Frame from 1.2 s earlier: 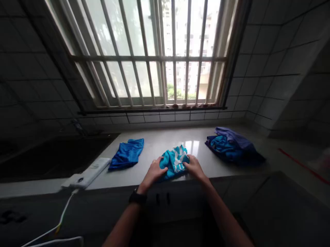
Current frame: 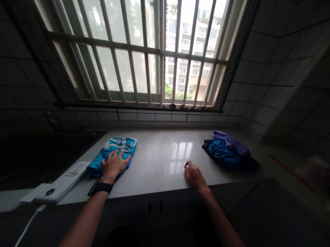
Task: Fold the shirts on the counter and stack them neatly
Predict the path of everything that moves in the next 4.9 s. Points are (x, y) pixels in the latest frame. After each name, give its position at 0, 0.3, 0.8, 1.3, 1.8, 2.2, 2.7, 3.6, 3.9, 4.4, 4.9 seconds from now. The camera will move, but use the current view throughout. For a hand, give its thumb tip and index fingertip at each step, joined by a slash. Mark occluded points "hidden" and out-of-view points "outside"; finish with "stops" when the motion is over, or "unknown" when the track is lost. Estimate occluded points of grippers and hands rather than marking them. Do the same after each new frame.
purple T-shirt with colorful print: (233, 143) (233, 143) (233, 143) (233, 143) (233, 143) (228, 140) (228, 135) (167, 165) stops
left hand: (129, 155)/(124, 150) (131, 157)/(129, 152) (152, 168)/(153, 164) (152, 168)/(153, 165) (153, 167)/(154, 166) (153, 168)/(154, 166) (153, 169)/(154, 166) (146, 169)/(152, 168) (146, 169)/(150, 168) (148, 169)/(151, 167) (157, 167)/(157, 160)
right hand: (187, 167)/(184, 168) (184, 165)/(183, 166) (184, 163)/(183, 164) (185, 163)/(184, 165) (183, 164)/(184, 165) (226, 143)/(230, 141) (233, 122)/(230, 121) (180, 165)/(176, 158) (183, 166)/(178, 161) (172, 172)/(170, 159) (175, 171)/(168, 168)

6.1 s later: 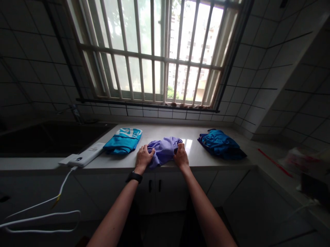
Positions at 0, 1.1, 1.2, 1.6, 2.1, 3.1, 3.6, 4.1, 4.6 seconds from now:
purple T-shirt with colorful print: (163, 150) (164, 150) (164, 150) (164, 150) (164, 150) (164, 150) (161, 158) (166, 164) (173, 150)
left hand: (152, 149)/(150, 147) (153, 149)/(150, 147) (153, 150)/(150, 147) (153, 149)/(151, 147) (153, 149)/(150, 147) (153, 149)/(151, 147) (147, 145)/(151, 146) (149, 145)/(156, 150) (160, 158)/(161, 151)
right hand: (176, 152)/(175, 146) (176, 152)/(174, 147) (175, 152)/(175, 147) (176, 153)/(174, 147) (176, 153)/(175, 148) (176, 153)/(175, 148) (176, 151)/(174, 149) (174, 140)/(177, 141) (175, 110)/(175, 111)

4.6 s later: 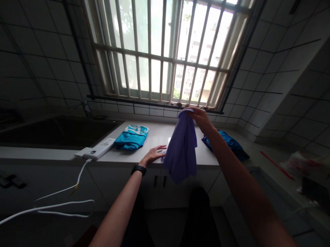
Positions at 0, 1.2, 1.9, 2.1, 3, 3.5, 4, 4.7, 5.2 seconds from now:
purple T-shirt with colorful print: (181, 148) (186, 143) (174, 160) (176, 163) (180, 153) (171, 153) (170, 152) (173, 174) (170, 168)
left hand: (166, 154)/(167, 148) (168, 156)/(169, 154) (155, 139)/(157, 139) (154, 140)/(154, 141) (165, 155)/(166, 150) unknown
right hand: (185, 110)/(184, 111) (192, 95)/(192, 92) (179, 125)/(177, 125) (182, 122)/(180, 123) (190, 99)/(184, 104) (190, 126)/(190, 122) (172, 154)/(167, 150) (168, 165)/(164, 155) (191, 133)/(194, 135)

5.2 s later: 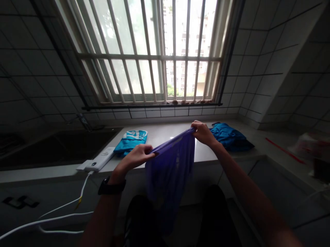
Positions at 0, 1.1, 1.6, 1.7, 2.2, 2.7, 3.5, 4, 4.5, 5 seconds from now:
purple T-shirt with colorful print: (171, 170) (166, 170) (169, 170) (171, 163) (176, 161) stops
left hand: (159, 157)/(153, 160) (162, 142)/(159, 141) (142, 139)/(141, 141) (142, 133)/(142, 133) (157, 148)/(158, 137) (159, 144)/(158, 145) (158, 150)/(158, 147) stops
right hand: (189, 131)/(192, 132) (184, 164)/(182, 158) (191, 146)/(194, 148) (193, 134)/(193, 136) (188, 139)/(186, 129) (184, 148)/(181, 144) (184, 148)/(181, 145) (182, 145)/(182, 142) (181, 145)/(182, 144) (195, 138)/(193, 134)

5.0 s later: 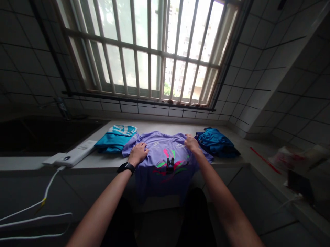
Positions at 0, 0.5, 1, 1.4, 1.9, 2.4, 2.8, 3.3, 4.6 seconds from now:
right hand: (187, 140)/(184, 136) (208, 143)/(206, 140) (198, 127)/(195, 127) (184, 146)/(185, 146) (193, 145)/(192, 141) (183, 146)/(180, 148) (186, 142)/(184, 143) (185, 139)/(184, 137) (183, 145)/(185, 140)

